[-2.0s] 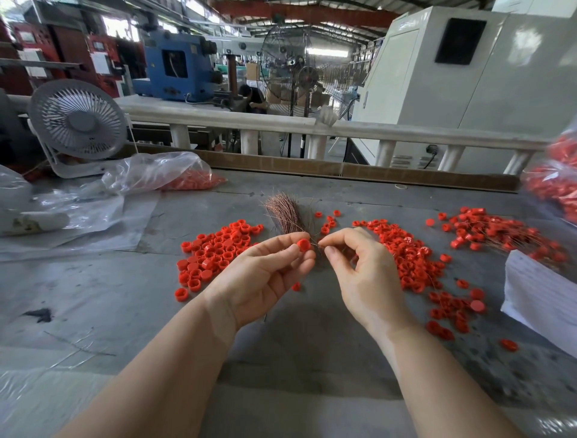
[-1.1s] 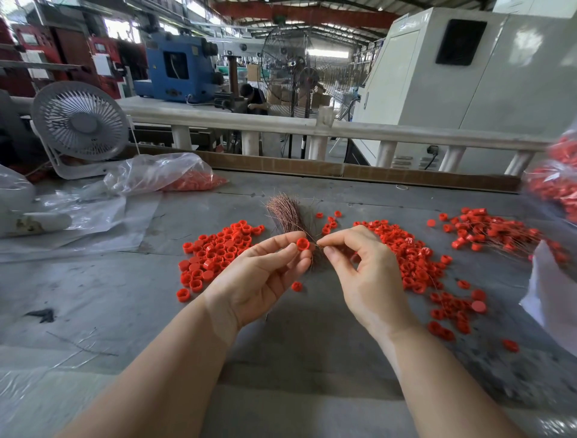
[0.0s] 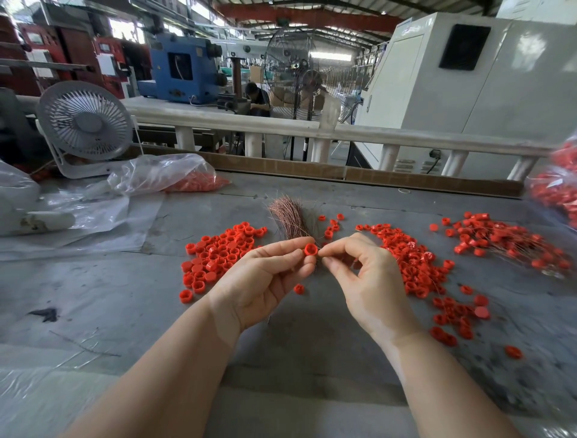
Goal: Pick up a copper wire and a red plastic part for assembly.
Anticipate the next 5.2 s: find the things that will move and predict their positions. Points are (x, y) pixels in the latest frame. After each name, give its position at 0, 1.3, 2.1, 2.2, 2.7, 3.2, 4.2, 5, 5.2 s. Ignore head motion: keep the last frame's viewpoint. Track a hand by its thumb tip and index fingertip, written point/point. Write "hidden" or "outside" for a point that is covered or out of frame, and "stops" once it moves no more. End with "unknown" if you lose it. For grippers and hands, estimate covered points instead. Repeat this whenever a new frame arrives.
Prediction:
left hand: (303, 258)/(318, 244) (304, 254)/(319, 246) (304, 258)/(321, 244) (305, 260)/(320, 244) (309, 259)/(324, 242) (311, 260)/(326, 249) (312, 257)/(327, 247) (313, 254)/(330, 248) (313, 251)/(330, 246)
right hand: (322, 256)/(315, 255) (321, 258)/(317, 257) (321, 254)/(318, 253) (321, 253)/(318, 253) (324, 254)/(317, 252) (325, 254)/(320, 250) (329, 252)/(323, 249) (329, 248)/(326, 248) (327, 248)/(331, 247)

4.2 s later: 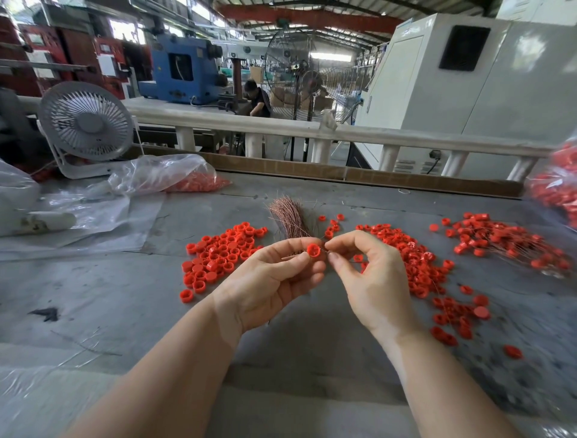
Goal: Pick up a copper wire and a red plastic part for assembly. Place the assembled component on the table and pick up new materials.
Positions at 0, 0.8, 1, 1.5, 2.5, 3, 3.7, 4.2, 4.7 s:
red plastic cap: (313, 250) (313, 248) (313, 246) (332, 359) (372, 363) (317, 258) (311, 252) stops
thin copper wire: (325, 251) (327, 250) (328, 250) (328, 253) (346, 247) (337, 250) (329, 249) (322, 251) (321, 253)
left hand: (311, 257)/(327, 247) (312, 254)/(329, 248) (312, 251)/(329, 246) (304, 254)/(317, 243) (378, 375)/(389, 351) (317, 261)/(326, 250) (311, 261)/(313, 236) (306, 253)/(316, 242) (307, 251)/(316, 239)
right hand: (328, 252)/(322, 249) (328, 249)/(325, 248) (326, 248)/(330, 248) (326, 256)/(336, 252) (350, 244)/(350, 240) (343, 244)/(337, 246) (334, 248)/(326, 250) (328, 252)/(319, 252) (325, 254)/(316, 253)

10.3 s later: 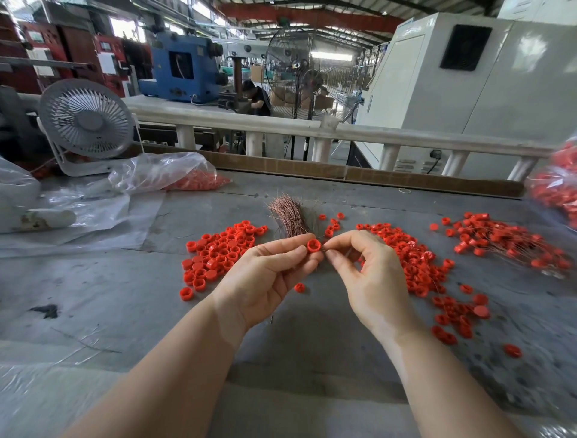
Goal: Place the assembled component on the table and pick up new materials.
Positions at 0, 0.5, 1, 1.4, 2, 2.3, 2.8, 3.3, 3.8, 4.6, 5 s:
red plastic cap: (314, 245) (313, 247) (314, 246) (316, 244) (315, 243) (294, 233) (291, 232) (284, 229) (299, 237) (312, 247) (312, 247)
thin copper wire: (324, 249) (323, 251) (324, 249) (326, 246) (327, 247) (312, 243) (309, 242) (303, 240) (318, 249) (327, 261) (327, 263)
small red plastic insert: (299, 287) (299, 287) (299, 287) (299, 287) (299, 287) (299, 287) (298, 288) (322, 258) (344, 244) (332, 244) (331, 251)
left hand: (307, 255)/(321, 242) (305, 252)/(319, 243) (307, 254)/(320, 240) (309, 255)/(323, 236) (310, 251)/(324, 241) (291, 238)/(298, 229) (288, 236)/(294, 227) (283, 232)/(288, 224) (297, 238)/(303, 231) (310, 248)/(317, 242) (309, 247)/(316, 242)
right hand: (326, 250)/(321, 249) (326, 250)/(320, 253) (324, 249)/(320, 251) (321, 246)/(321, 249) (313, 254)/(320, 250) (318, 261)/(320, 254) (295, 284)/(286, 275) (320, 260)/(318, 256) (341, 246)/(344, 235) (330, 242)/(330, 238) (333, 240)/(332, 242)

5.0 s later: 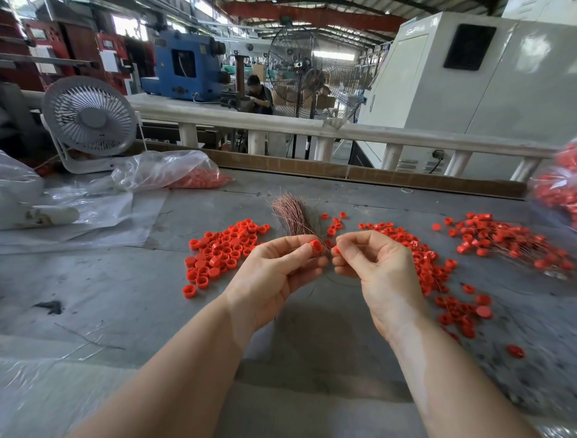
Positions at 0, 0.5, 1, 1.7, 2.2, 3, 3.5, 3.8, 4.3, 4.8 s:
small red plastic insert: (335, 250) (338, 254) (339, 252) (340, 244) (331, 246) (324, 245) stops
right hand: (336, 239)/(336, 241) (336, 240)/(336, 245) (336, 240)/(338, 243) (337, 241)/(342, 240) (330, 246)/(330, 242) (324, 246)/(322, 246) stops

